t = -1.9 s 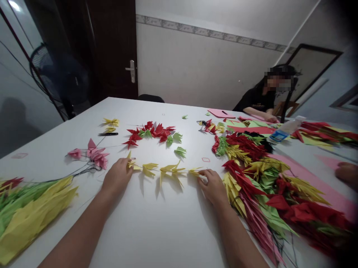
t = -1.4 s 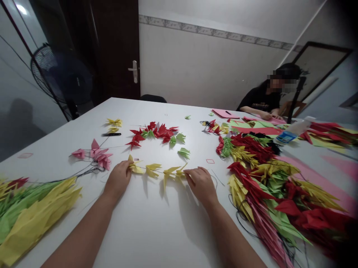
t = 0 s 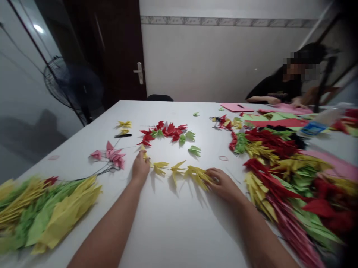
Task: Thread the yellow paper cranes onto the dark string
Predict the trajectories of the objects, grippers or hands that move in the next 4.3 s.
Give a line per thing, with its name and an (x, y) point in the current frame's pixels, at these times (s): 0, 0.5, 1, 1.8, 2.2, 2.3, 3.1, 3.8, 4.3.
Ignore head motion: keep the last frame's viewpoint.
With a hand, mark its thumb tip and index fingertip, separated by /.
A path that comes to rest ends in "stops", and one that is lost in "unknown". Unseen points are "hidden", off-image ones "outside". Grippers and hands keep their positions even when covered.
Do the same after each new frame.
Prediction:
yellow paper cranes on dark string: (176, 171) (173, 185) stops
left hand: (147, 158)/(147, 152) (148, 156)/(148, 150) (158, 156)/(158, 157) (161, 156)/(159, 159) (162, 156)/(161, 156) (162, 156)/(161, 155) (162, 156)/(158, 161) stops

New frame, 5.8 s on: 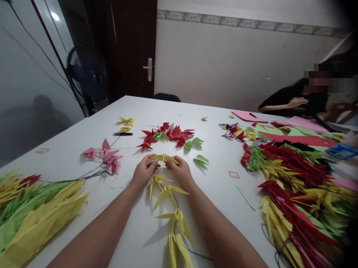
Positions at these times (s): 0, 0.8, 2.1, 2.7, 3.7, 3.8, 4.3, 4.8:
yellow paper cranes on dark string: (175, 204) (174, 203) (168, 196) stops
left hand: (160, 160)/(156, 154) (161, 164)/(158, 167) (157, 164)/(156, 165) (156, 162)/(153, 166) (155, 162)/(154, 166) (156, 162)/(154, 165) (156, 162)/(154, 165) (159, 168)/(157, 169)
right hand: (168, 160)/(168, 162) (174, 158)/(170, 154) (169, 165)/(166, 164) (161, 167)/(164, 175) (161, 169)/(162, 172) (160, 170)/(160, 172) (164, 176)/(164, 178) (166, 166)/(167, 166)

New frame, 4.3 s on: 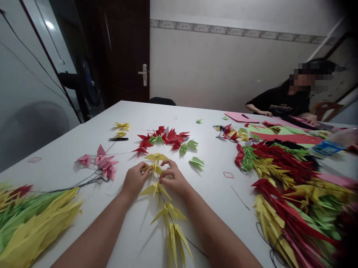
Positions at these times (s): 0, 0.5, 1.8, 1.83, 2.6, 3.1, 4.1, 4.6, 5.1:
left hand: (151, 167)/(150, 170) (155, 173)/(154, 174) (155, 173)/(157, 173) (155, 173)/(156, 173) (154, 173)/(155, 173) (153, 171)/(154, 171) (151, 168)/(149, 172) (150, 167)/(147, 172) (159, 174)/(158, 172)
right hand: (161, 180)/(160, 182) (162, 170)/(163, 170) (168, 162)/(164, 163) (168, 162)/(164, 163) (169, 163)/(165, 158) (168, 161)/(165, 157) (158, 181)/(164, 187) (158, 187)/(155, 189) (169, 168)/(169, 172)

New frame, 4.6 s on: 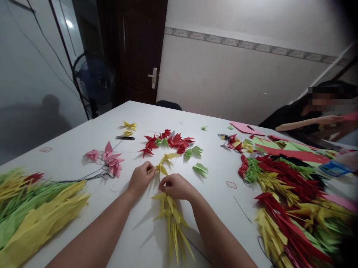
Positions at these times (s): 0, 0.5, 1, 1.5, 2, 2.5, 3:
left hand: (155, 168)/(152, 172) (164, 176)/(162, 173) (165, 177)/(161, 165) (164, 176)/(158, 163) (156, 168)/(156, 168) (156, 168)/(157, 166) (183, 212)/(175, 200)
right hand: (162, 189)/(159, 190) (174, 170)/(174, 175) (174, 173)/(174, 177) (175, 167)/(176, 174) (175, 209)/(172, 205) (171, 191)/(170, 195) (171, 183)/(172, 186)

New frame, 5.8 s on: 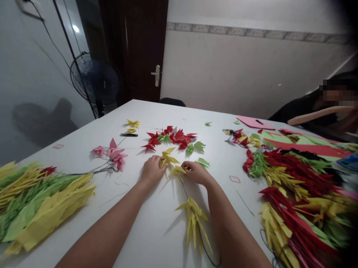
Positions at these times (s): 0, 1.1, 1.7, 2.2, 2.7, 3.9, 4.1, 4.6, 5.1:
yellow paper cranes on dark string: (183, 189) (178, 181) (179, 186) (179, 186) (179, 186) (176, 181) (177, 180) (177, 178) (177, 184)
left hand: (166, 165)/(164, 162) (163, 157)/(158, 152) unknown
right hand: (183, 170)/(181, 173) (178, 163)/(178, 168) unknown

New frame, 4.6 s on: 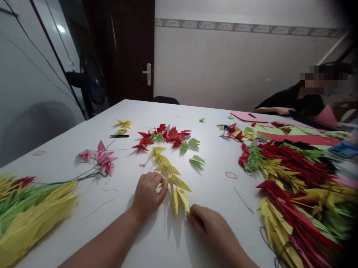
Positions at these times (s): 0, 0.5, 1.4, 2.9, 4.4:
yellow paper cranes on dark string: (171, 178) (171, 184) (173, 189) (171, 189) (172, 184)
left hand: (165, 180)/(163, 187) (164, 180)/(162, 187) (168, 186)/(164, 193) (165, 182)/(162, 188) (174, 205)/(182, 203)
right hand: (190, 213)/(192, 223) (196, 233)/(198, 242) (180, 206)/(178, 209) (178, 204)/(170, 192) (194, 227)/(193, 234)

